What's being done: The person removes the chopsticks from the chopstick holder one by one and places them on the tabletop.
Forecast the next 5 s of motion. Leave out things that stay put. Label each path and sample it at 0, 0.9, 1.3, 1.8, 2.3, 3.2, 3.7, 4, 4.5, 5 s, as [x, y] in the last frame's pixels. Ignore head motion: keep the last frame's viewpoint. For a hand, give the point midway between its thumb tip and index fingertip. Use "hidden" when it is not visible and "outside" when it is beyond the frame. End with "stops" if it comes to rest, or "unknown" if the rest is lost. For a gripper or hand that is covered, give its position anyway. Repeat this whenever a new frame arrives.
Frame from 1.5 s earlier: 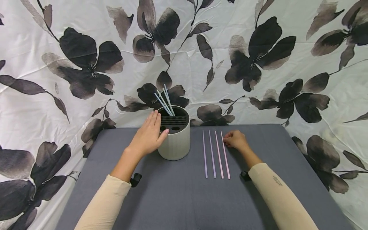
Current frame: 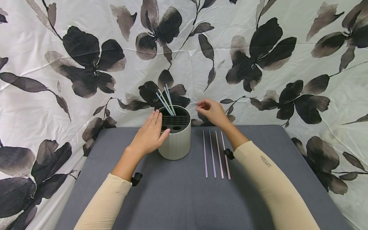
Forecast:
light blue chopstick: [171, 100] [171, 100] [170, 96] [172, 94] [177, 91] [205, 74] [222, 86] [230, 104] [238, 123] [236, 135]
right hand: [200, 108] [177, 97] [173, 95] [175, 93] [179, 87] [212, 66] [229, 79] [238, 93] [241, 113] [238, 127]

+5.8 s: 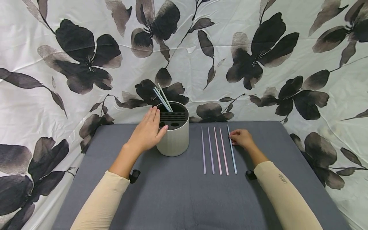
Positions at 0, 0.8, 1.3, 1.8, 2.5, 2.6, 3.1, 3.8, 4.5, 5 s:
light blue chopstick: [232, 149] [224, 160] [225, 164] stops
light blue chopstick: [162, 100] [162, 100] [162, 100] [162, 100] [162, 100] [162, 100] [162, 100] [161, 101] [167, 100] [179, 91]
right hand: [234, 136] [234, 142] [233, 135] [221, 120] [198, 108] [195, 107] [174, 104] [168, 104] [172, 100] [183, 86]

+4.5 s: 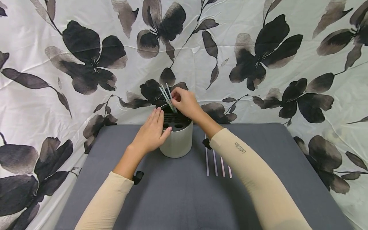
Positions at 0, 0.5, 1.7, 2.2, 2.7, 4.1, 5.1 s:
light blue chopstick: [171, 98] [183, 89] [232, 92] [244, 116] [249, 136] [244, 154] [244, 157]
right hand: [176, 98] [187, 84] [240, 79] [250, 102] [252, 122] [243, 140] [245, 136]

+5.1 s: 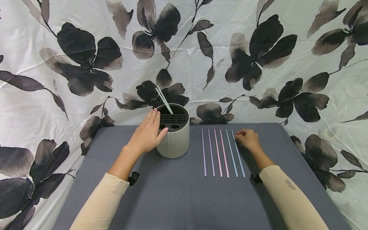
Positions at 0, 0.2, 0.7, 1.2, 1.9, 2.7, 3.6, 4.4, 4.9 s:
pale green chopstick: [165, 100] [165, 100] [165, 100] [165, 100] [165, 100] [165, 100] [180, 89] [216, 91] [233, 109]
right hand: [241, 136] [239, 131] [226, 117] [207, 102] [176, 98] [169, 100] [184, 79] [225, 77] [240, 96]

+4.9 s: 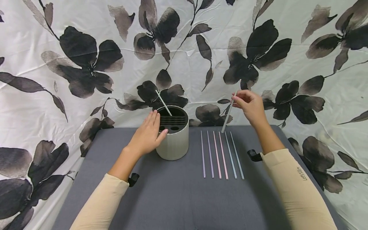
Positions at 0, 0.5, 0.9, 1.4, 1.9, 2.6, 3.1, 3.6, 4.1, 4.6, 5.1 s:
pale green chopstick: [230, 109] [244, 124] [247, 135] [246, 152] [243, 160] [241, 162] [239, 163] [232, 161] stops
right hand: [237, 96] [248, 112] [249, 123] [248, 137] [247, 143] [245, 145] [245, 146] [245, 142] [233, 132] [218, 123] [197, 107]

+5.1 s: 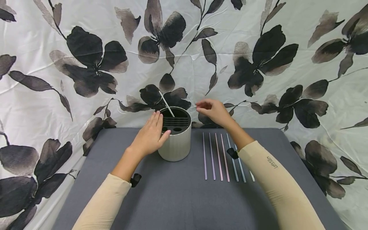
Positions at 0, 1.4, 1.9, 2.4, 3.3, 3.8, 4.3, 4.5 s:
pale green chopstick: [167, 104] [166, 107] [171, 103] [181, 99] [224, 81] [247, 113] [257, 135] [257, 143]
right hand: [200, 108] [170, 108] [173, 102] [183, 89] [229, 74] [254, 100] [261, 121] [261, 129]

